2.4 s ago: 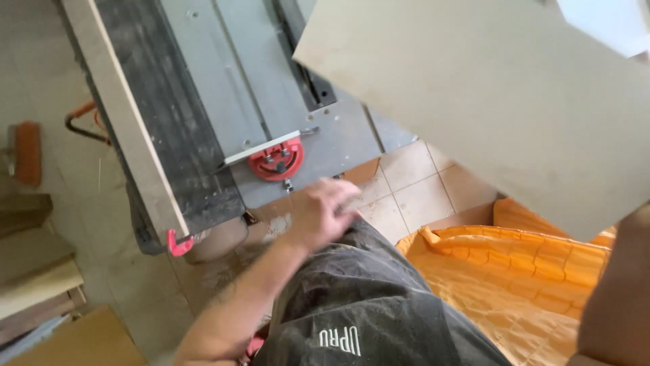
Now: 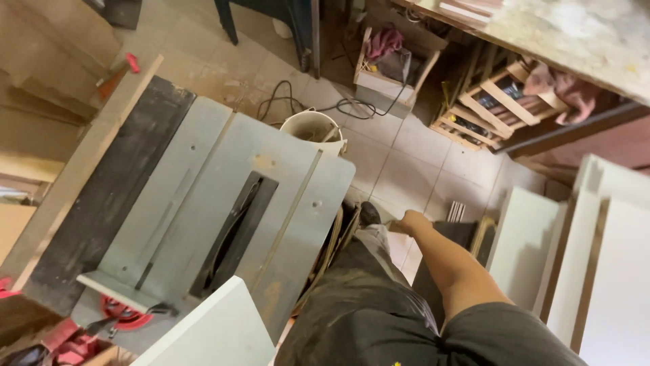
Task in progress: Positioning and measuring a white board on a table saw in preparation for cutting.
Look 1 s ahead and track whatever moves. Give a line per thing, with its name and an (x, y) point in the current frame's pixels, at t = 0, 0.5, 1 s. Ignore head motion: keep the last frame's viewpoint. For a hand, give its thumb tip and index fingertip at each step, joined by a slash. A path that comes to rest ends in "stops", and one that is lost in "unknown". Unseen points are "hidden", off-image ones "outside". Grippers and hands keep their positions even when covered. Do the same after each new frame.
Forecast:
right hand: (396, 223)/(406, 223) (432, 167)/(436, 168) (443, 21)/(405, 30)

